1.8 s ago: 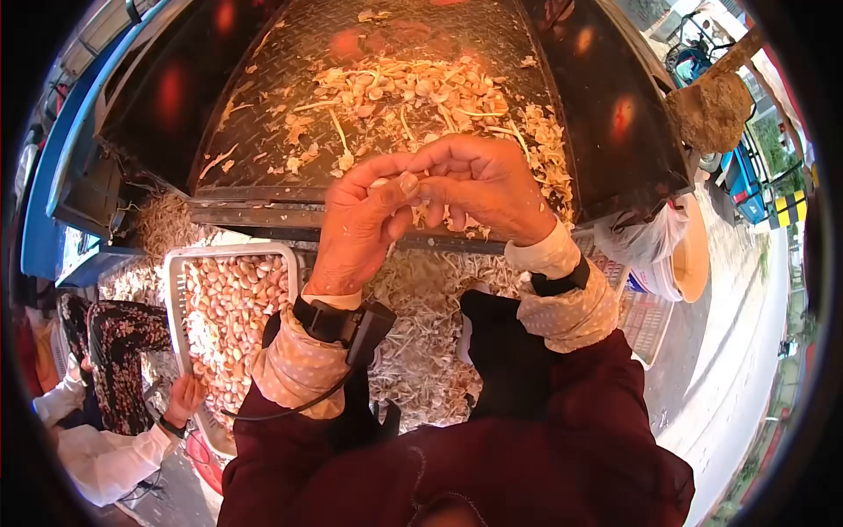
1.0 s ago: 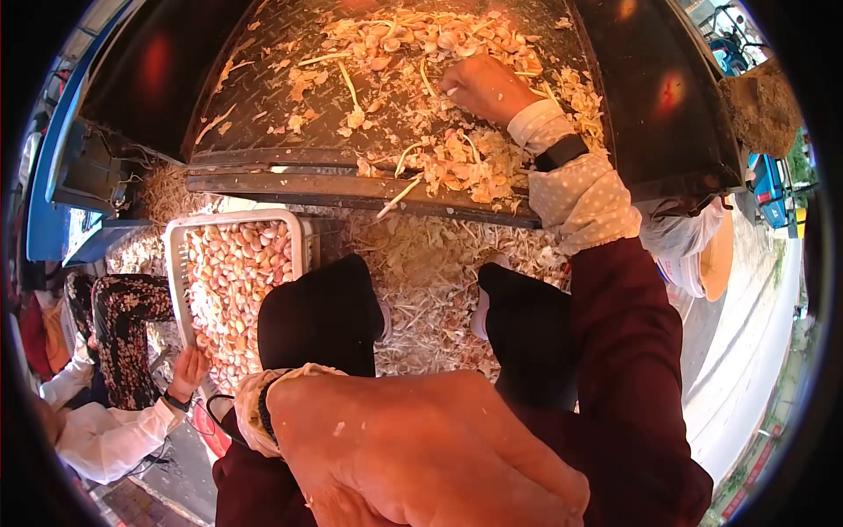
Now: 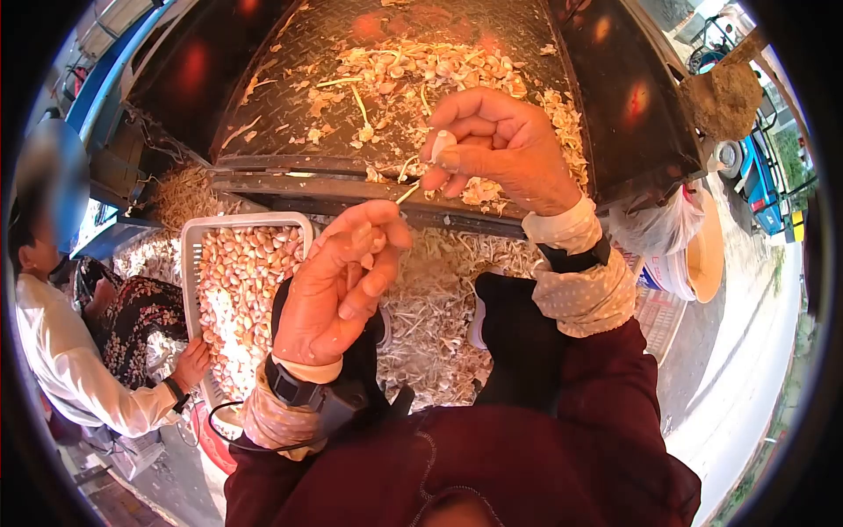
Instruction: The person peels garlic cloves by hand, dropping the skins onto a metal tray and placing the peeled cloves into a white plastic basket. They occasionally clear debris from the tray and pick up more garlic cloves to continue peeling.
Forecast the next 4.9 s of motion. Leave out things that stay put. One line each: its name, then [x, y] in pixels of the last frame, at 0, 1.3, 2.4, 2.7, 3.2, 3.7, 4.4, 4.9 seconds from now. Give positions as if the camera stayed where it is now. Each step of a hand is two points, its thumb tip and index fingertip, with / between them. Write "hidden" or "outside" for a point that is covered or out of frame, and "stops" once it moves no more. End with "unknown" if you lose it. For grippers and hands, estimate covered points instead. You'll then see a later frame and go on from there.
left hand: [363, 230]/[393, 207] [372, 509]/[371, 503] [244, 319]/[242, 312] [247, 321]/[240, 306] [457, 210]/[458, 213] [467, 176]/[470, 189] [461, 142]/[468, 136] [444, 138]/[454, 143]
right hand: [447, 147]/[432, 125] outside [416, 342]/[405, 320] [512, 260]/[505, 248] [536, 119]/[527, 115] [515, 87]/[513, 87] [473, 147]/[467, 129] [461, 144]/[461, 147]

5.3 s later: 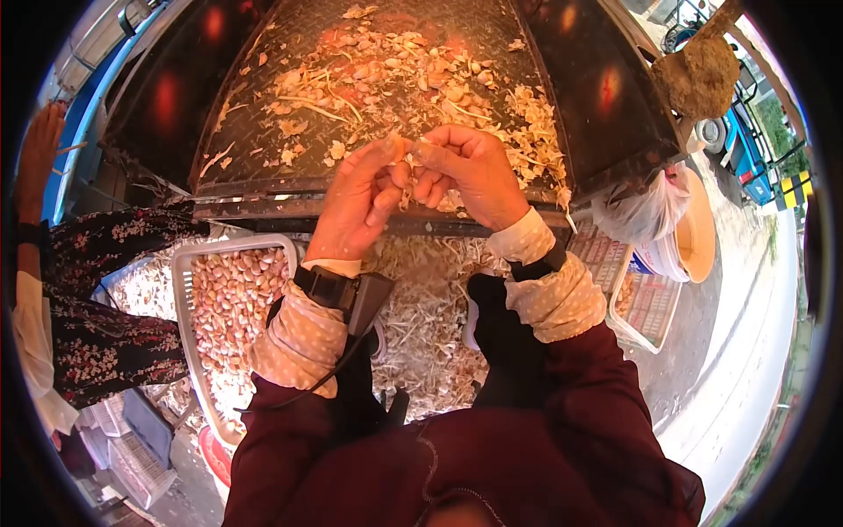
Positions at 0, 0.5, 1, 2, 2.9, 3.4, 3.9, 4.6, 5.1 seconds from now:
garlic clove: [398, 145] [391, 148] [384, 146] [373, 145] hidden hidden hidden hidden hidden
garlic clove: hidden [405, 167] [311, 444] hidden hidden [431, 196] [454, 209] [488, 231] [459, 231]
left hand: [392, 141]/[404, 147] [382, 147]/[393, 144] [374, 149]/[384, 145] [357, 149]/[384, 140] [383, 180]/[410, 172] [438, 221]/[437, 183] [528, 503]/[579, 507] [475, 240]/[472, 192] [450, 222]/[450, 228]
right hand: [424, 148]/[420, 153] [413, 160]/[409, 155] [357, 464]/[334, 429] outside [393, 192]/[386, 177] [461, 177]/[438, 182] outside/[457, 510] [506, 224]/[494, 207] [459, 239]/[468, 240]

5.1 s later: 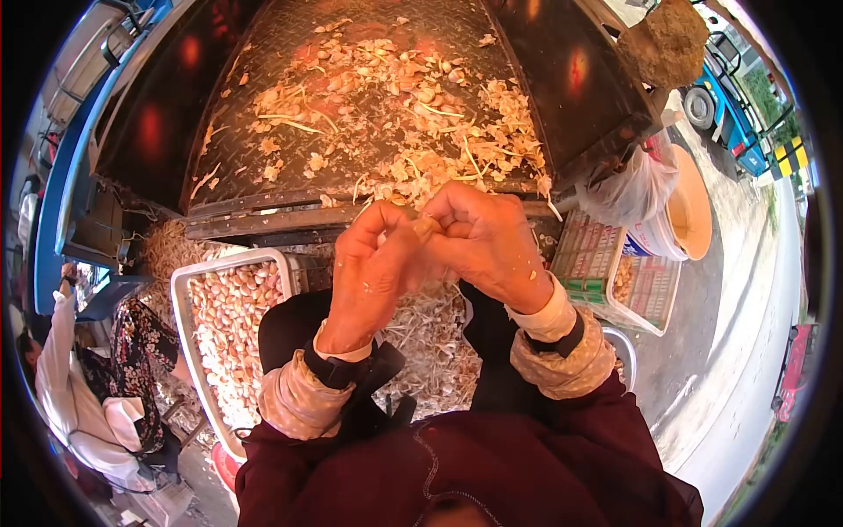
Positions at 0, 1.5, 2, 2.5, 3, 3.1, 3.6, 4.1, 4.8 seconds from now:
garlic clove: hidden [390, 153] [358, 179] hidden hidden hidden hidden hidden hidden
left hand: [414, 219]/[416, 224] [375, 170]/[379, 149] [349, 176]/[356, 174] [340, 175]/[346, 178] [347, 183]/[355, 184] [347, 185]/[359, 185] [352, 190]/[374, 204] [351, 187]/[369, 196] [354, 187]/[375, 192]
right hand: [422, 234]/[433, 234] [395, 152]/[386, 142] [372, 172]/[370, 164] outside outside [386, 526]/outside [412, 119]/[417, 112] [430, 116]/[426, 113] [434, 117]/[428, 113]

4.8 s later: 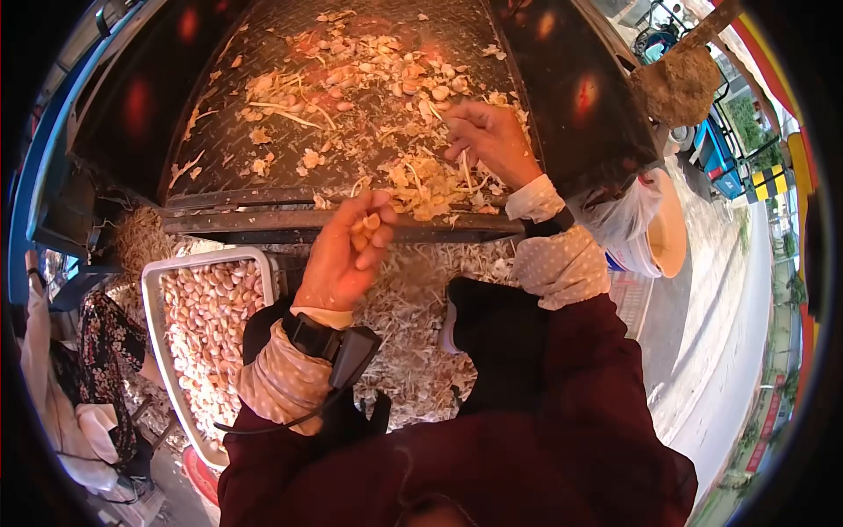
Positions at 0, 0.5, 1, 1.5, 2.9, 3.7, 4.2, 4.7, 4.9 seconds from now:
pale garlic clove: hidden hidden hidden hidden [371, 224] [391, 202] [230, 328] hidden hidden
garlic clove: hidden hidden hidden hidden hidden [363, 197] [365, 207] [366, 217] [374, 216]
left hand: [359, 192]/[381, 200] [362, 191]/[380, 196] [364, 182]/[387, 192] [357, 187]/[380, 203] [271, 301]/[267, 266] [360, 201]/[372, 197] [331, 202]/[357, 197] [352, 207]/[373, 209] [370, 210]/[379, 202]
right hand: [448, 127]/[440, 122] [444, 110]/[446, 105] [458, 106]/[438, 105] [478, 77]/[470, 77] [391, 210]/[385, 208] [406, 185]/[391, 189] [273, 263]/[258, 244] [373, 214]/[370, 210] [386, 210]/[383, 206]

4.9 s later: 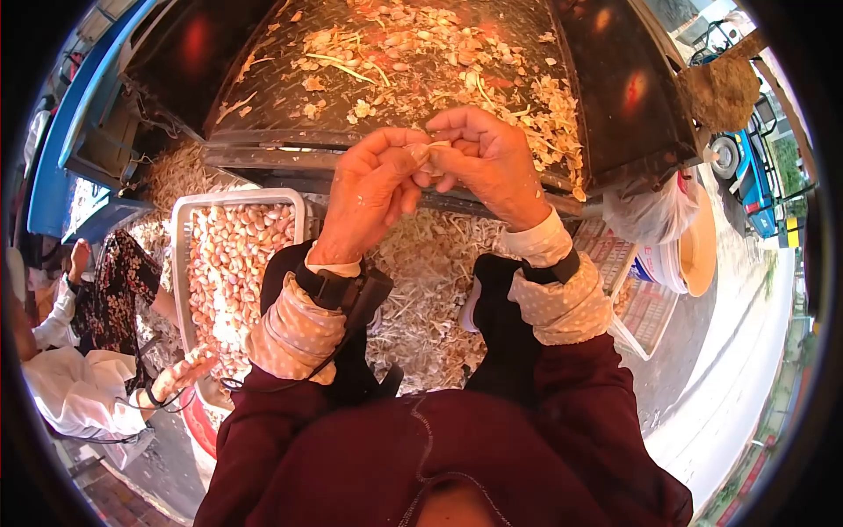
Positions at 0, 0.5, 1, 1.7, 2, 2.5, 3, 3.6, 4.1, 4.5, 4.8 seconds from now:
left hand: [418, 148]/[427, 145] [409, 154]/[420, 148] [426, 170]/[432, 172] [439, 196]/[449, 199] [436, 261]/[441, 250] [466, 225]/[458, 224] [464, 197]/[464, 197] [438, 149]/[454, 145] [425, 150]/[438, 149] [432, 148]/[444, 148] [423, 149]/[433, 155]
right hand: [433, 150]/[430, 147] [446, 150]/[442, 146] outside/[609, 512] unknown

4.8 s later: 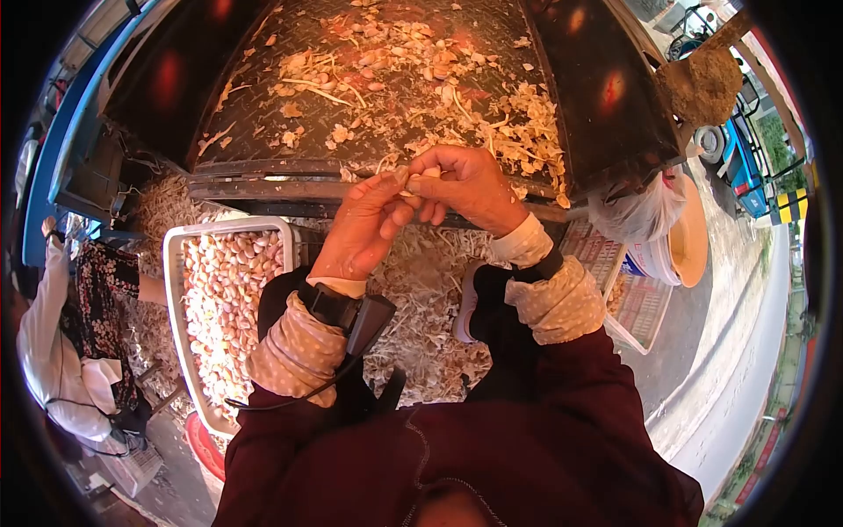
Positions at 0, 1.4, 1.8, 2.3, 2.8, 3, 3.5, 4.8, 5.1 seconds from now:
garlic clove with dry stem: hidden hidden hidden hidden [420, 162] [422, 159] [427, 144] [386, 164] [393, 161]
right hand: [415, 180]/[410, 180] [448, 93]/[453, 89] [472, 105]/[458, 94] [489, 116]/[470, 90] [433, 157]/[426, 146] [436, 150]/[431, 139] [439, 128]/[445, 122] [500, 52]/[496, 47] [485, 73]/[484, 72]

